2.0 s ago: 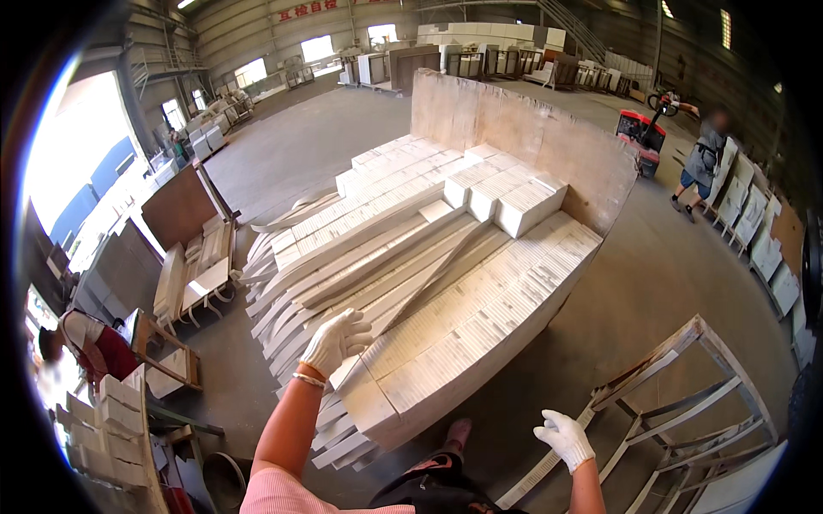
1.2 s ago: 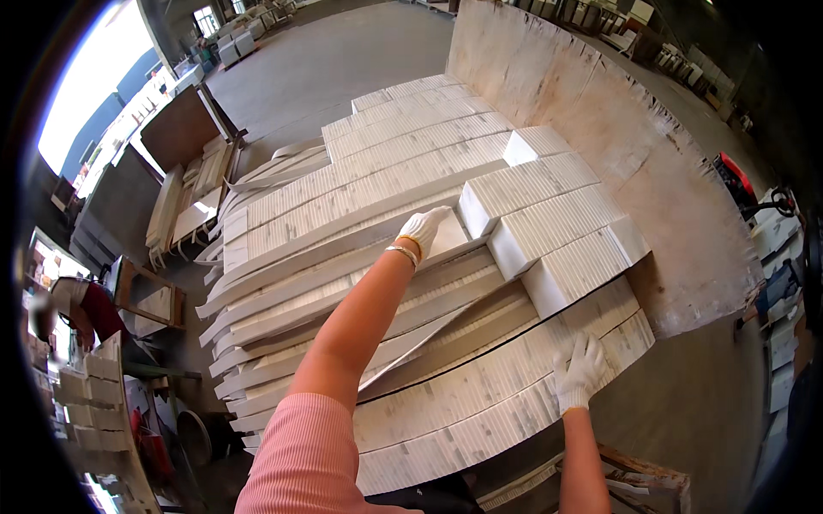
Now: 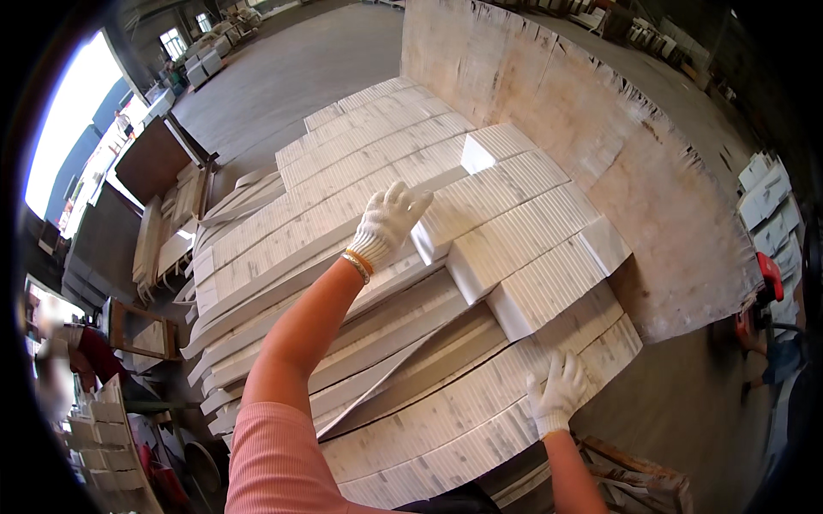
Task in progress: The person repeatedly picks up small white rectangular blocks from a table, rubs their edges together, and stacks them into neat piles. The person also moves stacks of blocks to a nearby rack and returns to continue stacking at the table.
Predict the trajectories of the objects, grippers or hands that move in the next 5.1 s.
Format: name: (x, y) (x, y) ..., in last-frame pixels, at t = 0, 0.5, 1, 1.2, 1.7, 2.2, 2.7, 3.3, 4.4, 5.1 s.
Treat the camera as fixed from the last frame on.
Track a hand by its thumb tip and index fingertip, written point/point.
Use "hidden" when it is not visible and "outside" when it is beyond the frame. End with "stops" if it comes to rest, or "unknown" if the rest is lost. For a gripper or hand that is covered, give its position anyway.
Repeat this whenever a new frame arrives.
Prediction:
small stack of white square tiles: (433, 231) (441, 234) (438, 232) (438, 235) (406, 245) (326, 422) hidden hidden hidden hidden
left hand: (403, 221)/(428, 191) (421, 235)/(454, 210) (437, 229)/(459, 213) (428, 234)/(453, 219) (381, 262)/(395, 218) (321, 442)/(320, 397) unknown
right hand: (531, 380)/(558, 353) (534, 381)/(560, 354) (531, 380)/(558, 354) (531, 381)/(559, 356) (529, 378)/(555, 353) (532, 368)/(558, 346) (481, 260)/(520, 231) (458, 275)/(485, 236) (476, 271)/(482, 223) (477, 266)/(492, 198)

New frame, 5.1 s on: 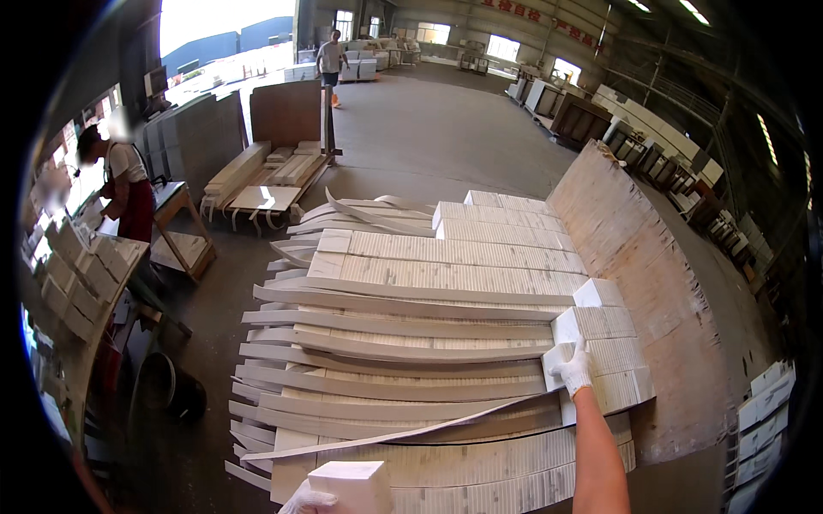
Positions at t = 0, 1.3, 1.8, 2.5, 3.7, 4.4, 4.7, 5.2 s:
small stack of white square tiles: (559, 366) outside (199, 497) (105, 451) (73, 424) hidden hidden hidden
right hand: (550, 368)/(583, 326) outside (201, 495)/(204, 487) (101, 445)/(104, 438) (71, 423)/(78, 408) unknown

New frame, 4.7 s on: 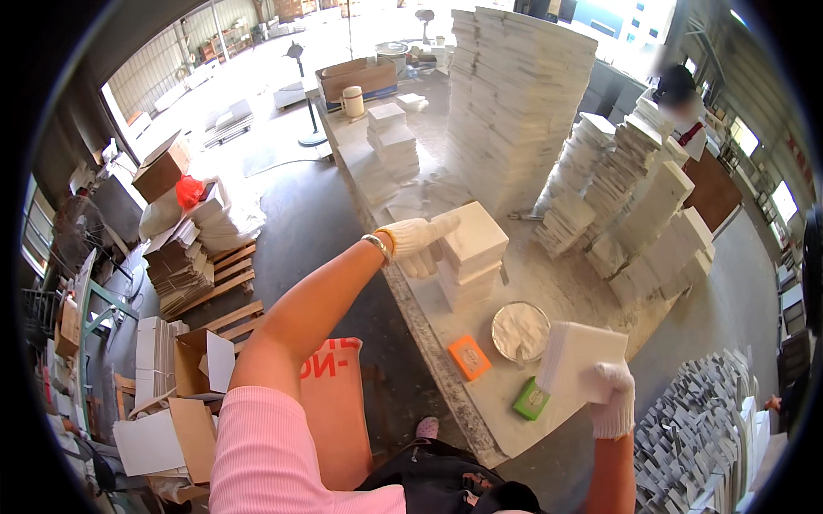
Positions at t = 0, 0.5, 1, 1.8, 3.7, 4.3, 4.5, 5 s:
small stack of white square tiles: (581, 361) (483, 214) (473, 210) (471, 217) stops
wooden stool with orange padded top: (333, 411) (333, 411) (333, 411) (333, 411) (344, 405) (369, 393) (381, 396) (427, 380)
left hand: (454, 220)/(433, 252) (388, 323)/(403, 350) (364, 398)/(384, 412) (395, 454)/(399, 455) outside outside outside (218, 492)/(220, 490)
right hand: (600, 368)/(596, 331) (511, 198)/(498, 197) (497, 187)/(489, 196) (564, 392)/(546, 369) (391, 464)/(374, 467) (435, 441)/(411, 449) (440, 445)/(424, 452) (436, 424)/(460, 420)

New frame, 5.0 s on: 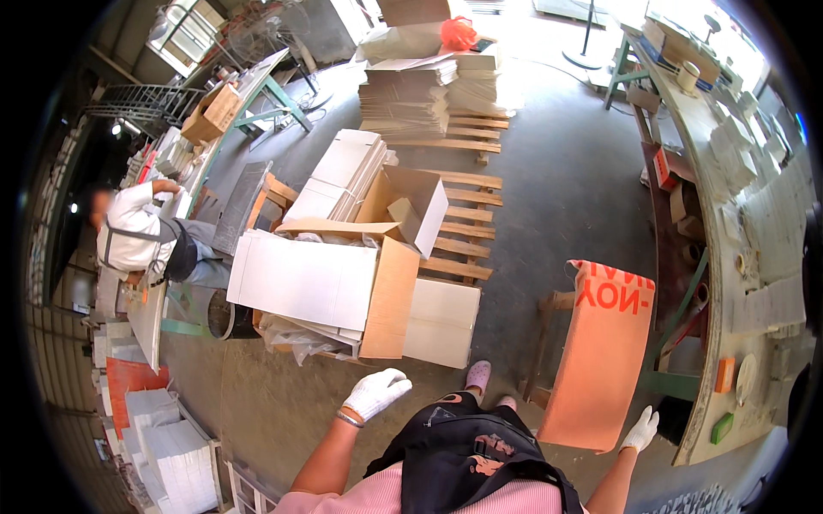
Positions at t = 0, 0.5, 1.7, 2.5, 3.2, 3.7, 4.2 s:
left hand: (410, 387)/(403, 381) (437, 311)/(438, 315) (553, 131)/(546, 158) (608, 65)/(609, 86) (664, 85)/(665, 100) (654, 58)/(653, 64) (659, 66)/(655, 76)
right hand: (650, 406)/(655, 411) (567, 285)/(569, 275) (552, 140)/(547, 141) (621, 86)/(611, 100) (660, 90)/(654, 99) (660, 70)/(655, 86) (665, 59)/(656, 69)

